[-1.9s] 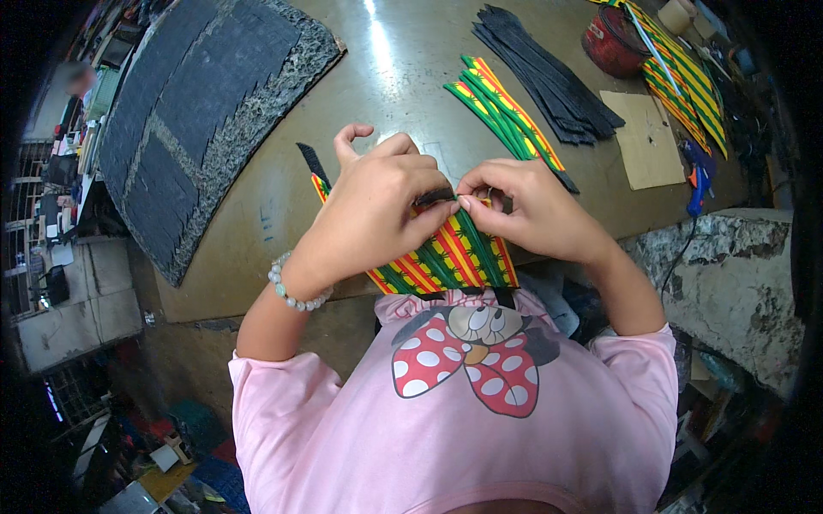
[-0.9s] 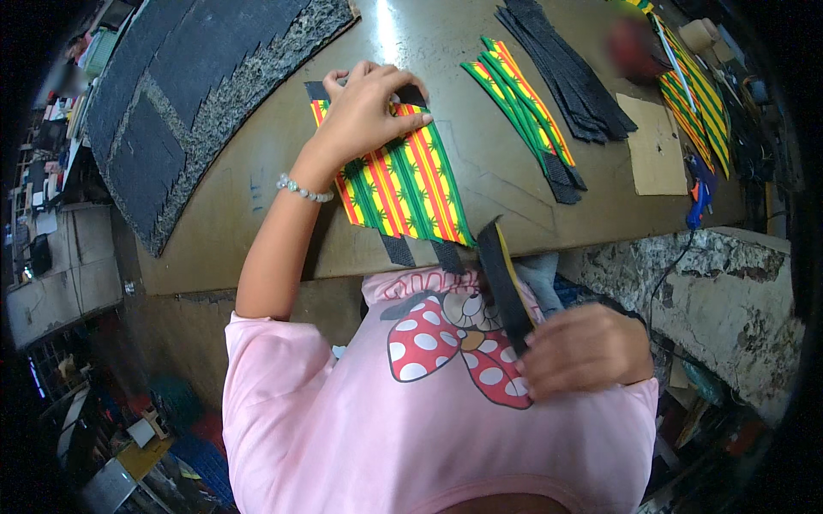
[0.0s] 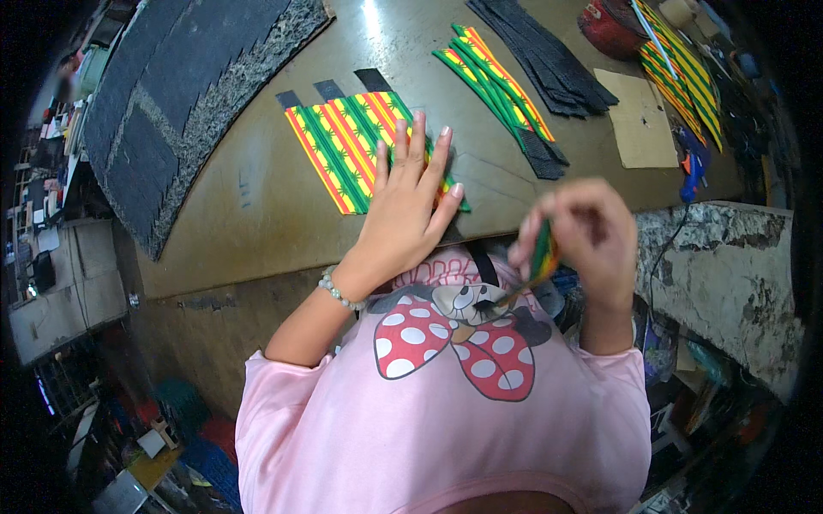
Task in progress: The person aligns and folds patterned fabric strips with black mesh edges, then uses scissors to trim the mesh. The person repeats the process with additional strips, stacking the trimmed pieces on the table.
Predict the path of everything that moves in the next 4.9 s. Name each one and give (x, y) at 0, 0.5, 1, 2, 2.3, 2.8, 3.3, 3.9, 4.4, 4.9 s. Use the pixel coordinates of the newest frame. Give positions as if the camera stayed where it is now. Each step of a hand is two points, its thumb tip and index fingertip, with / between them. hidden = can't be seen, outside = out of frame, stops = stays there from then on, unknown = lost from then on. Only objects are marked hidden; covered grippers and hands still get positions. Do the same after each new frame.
striped leaf-print fabric panel with black mesh tabs: (358, 150) (386, 168) (380, 168) (390, 173) (402, 184) (417, 184) (421, 204) (388, 167) (382, 147) (384, 155)
narrow leaf-print strip with black mesh backing: (538, 257) (524, 103) (507, 87) stops
narrow leaf-print strip with black mesh ends: (396, 118) (437, 163) (433, 168) (438, 178) (448, 187) (464, 184) (466, 199) (441, 200) (396, 152) (429, 336)
left hand: (461, 192)/(445, 136) (427, 53)/(434, 59) (383, 129)/(362, 89) (400, 111)/(379, 62) (423, 125)/(413, 116) (425, 127)/(414, 124) (424, 137)/(421, 135) (399, 102)/(385, 89) (428, 179)/(409, 112) (439, 187)/(411, 107)
right hand: (547, 227)/(534, 216) (522, 150)/(522, 128) (406, 112)/(420, 85) (420, 111)/(429, 117) (443, 118)/(463, 124) (442, 117)/(457, 116) (433, 120)/(443, 119) (458, 261)/(425, 235) (432, 174)/(442, 158) (476, 279)/(453, 274)

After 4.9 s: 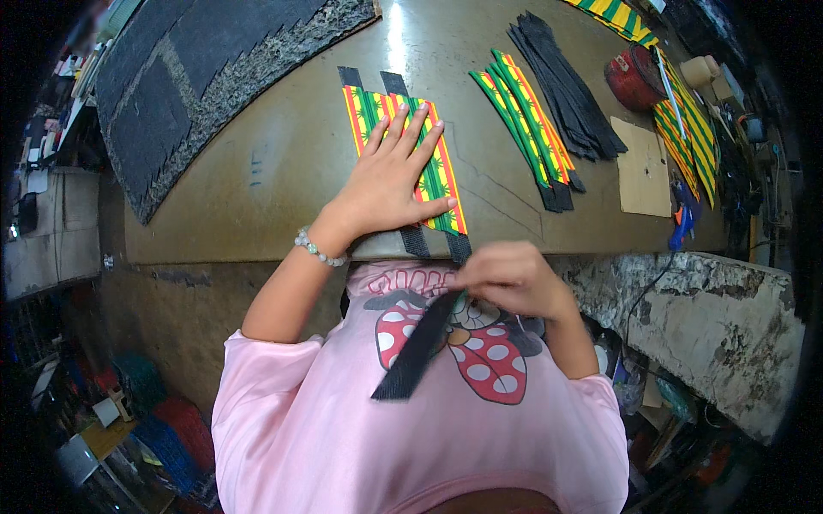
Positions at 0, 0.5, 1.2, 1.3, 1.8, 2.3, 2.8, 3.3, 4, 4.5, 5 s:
striped leaf-print fabric panel with black mesh tabs: (404, 161) (443, 172) (417, 161) (413, 160) (409, 181) (413, 198) (429, 210) (435, 211) (427, 215) (427, 216) (426, 209)
narrow leaf-print strip with black mesh ends: (422, 343) (491, 182) (523, 123) (514, 124) (515, 115) stops
left hand: (450, 201)/(438, 120) (473, 136)/(479, 70) (411, 125)/(399, 92) (400, 120)/(386, 86) (399, 125)/(375, 63) (414, 146)/(393, 124) (418, 159)/(411, 149) (418, 157)/(417, 148) (416, 157)/(414, 141) (407, 159)/(412, 154) (400, 156)/(387, 79)
right hand: (475, 294)/(456, 286) (501, 231)/(496, 195) (521, 104)/(543, 64) (513, 99)/(539, 56) (412, 122)/(413, 116) (440, 145)/(439, 138) (443, 152)/(444, 143) (442, 152)/(443, 144) (432, 154)/(437, 150) (426, 153)/(430, 151) (434, 151)/(434, 149)

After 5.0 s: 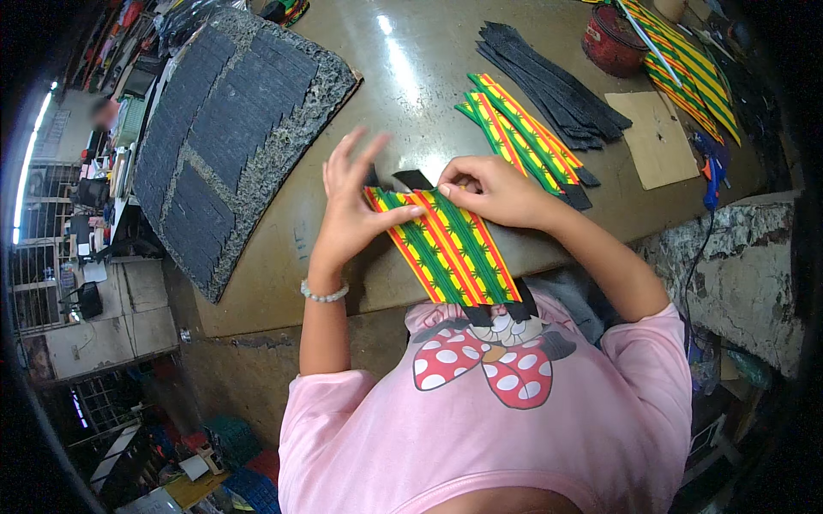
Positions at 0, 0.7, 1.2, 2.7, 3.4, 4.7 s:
striped leaf-print fabric panel with black mesh tabs: (450, 248) (457, 244) (460, 246) (434, 228) (457, 209) (449, 232)
left hand: (416, 207)/(381, 142) (446, 197)/(445, 191) (449, 198)/(436, 203) (264, 240)/(255, 193) (430, 156)/(420, 133) (414, 165)/(411, 149)
right hand: (443, 194)/(446, 190) (455, 190)/(456, 188) (463, 192)/(461, 186) (472, 193)/(455, 182) (430, 137)/(427, 132) (416, 161)/(423, 160)

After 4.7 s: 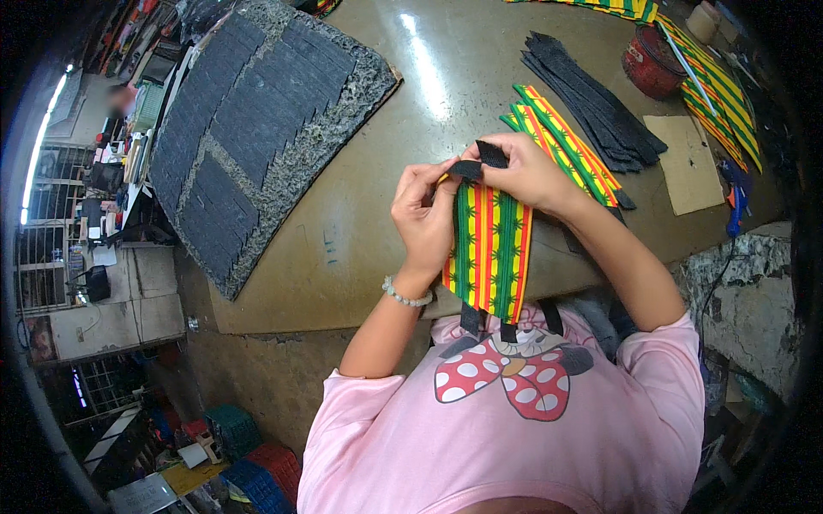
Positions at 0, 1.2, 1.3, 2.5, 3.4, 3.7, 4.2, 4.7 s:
striped leaf-print fabric panel with black mesh tabs: (489, 247) (486, 245) (485, 243) (485, 252) (487, 260) (488, 269) (483, 271) (492, 271)
left hand: (456, 176)/(454, 159) (461, 180)/(459, 167) (463, 177)/(460, 165) (468, 187)/(470, 173) (473, 195)/(466, 180) (471, 198)/(466, 182) (469, 184)/(465, 178) (468, 178)/(470, 185)
right hand: (460, 172)/(465, 170) (469, 173)/(466, 174) (468, 171)/(465, 171) (477, 177)/(476, 181) (479, 189)/(477, 184) (478, 191)/(478, 189) (481, 194)/(489, 187) (484, 192)/(494, 189)

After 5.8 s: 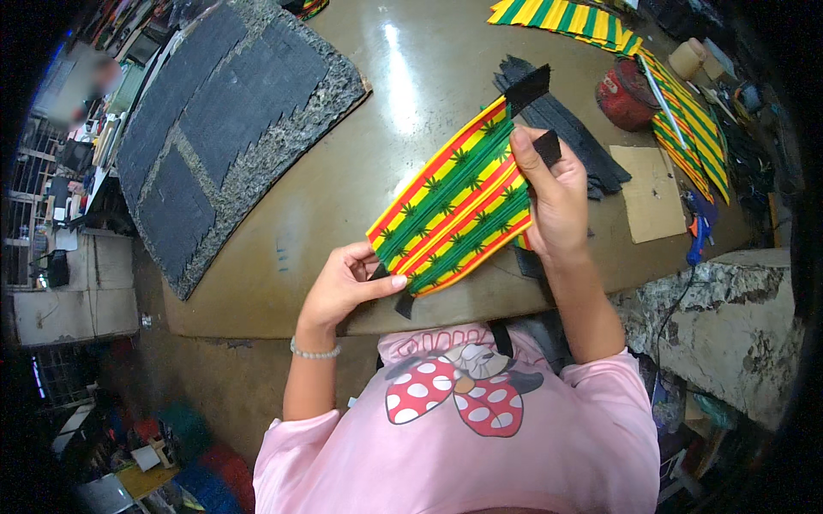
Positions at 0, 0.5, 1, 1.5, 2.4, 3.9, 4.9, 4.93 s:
striped leaf-print fabric panel with black mesh tabs: (457, 203) (367, 237) (385, 249) (449, 236) (417, 202) (417, 202) (437, 214) (437, 211)
large board covered with black mesh strips: (228, 135) (228, 135) (228, 135) (228, 135) (196, 116) (200, 134) (150, 132) (150, 132)
black-handled scissors: hidden hidden hidden hidden hidden (245, 318) (331, 325) (341, 330)
left hand: (399, 275)/(401, 242) (316, 251)/(318, 242) (335, 227)/(331, 211) (379, 191)/(367, 151) (123, 248)/(139, 236) (130, 227)/(128, 216) (408, 185)/(367, 177) (409, 186)/(368, 176)
right hand: (517, 140)/(502, 129) (611, 213)/(596, 158) (587, 212)/(566, 210) (441, 169)/(434, 166) outside (259, 342)/(251, 335) (340, 337)/(336, 328) (356, 343)/(352, 334)

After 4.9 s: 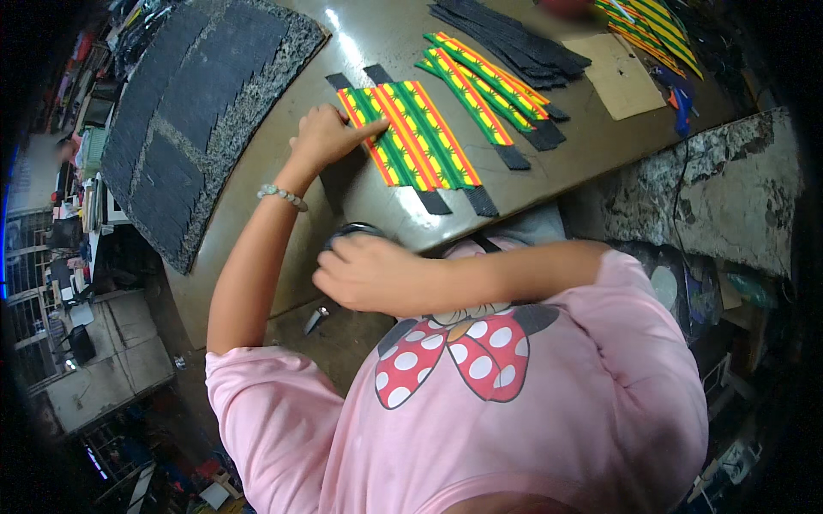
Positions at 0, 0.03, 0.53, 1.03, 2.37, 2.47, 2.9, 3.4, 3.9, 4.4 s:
striped leaf-print fabric panel with black mesh tabs: (409, 136) (408, 134) (327, 88) (110, 18) (113, 9) (113, 9) (113, 9) (127, 2) outside outside
black-handled scissors: (337, 276) (346, 276) (430, 142) (500, 146) (415, 111) (414, 110) (410, 104) (425, 117) (418, 111) (414, 107)
left hand: (378, 127)/(339, 135) (379, 128)/(340, 134) (270, 92)/(293, 72) (176, 54)/(181, 16) (190, 47)/(186, 18) unknown
right hand: (349, 287)/(342, 277) (365, 286)/(358, 277) (401, 158)/(408, 139) (508, 143)/(450, 168) (390, 147)/(410, 147) (388, 146)/(411, 145) (386, 133)/(429, 149) (386, 151)/(431, 157) (395, 141)/(409, 142) (402, 128)/(404, 138)

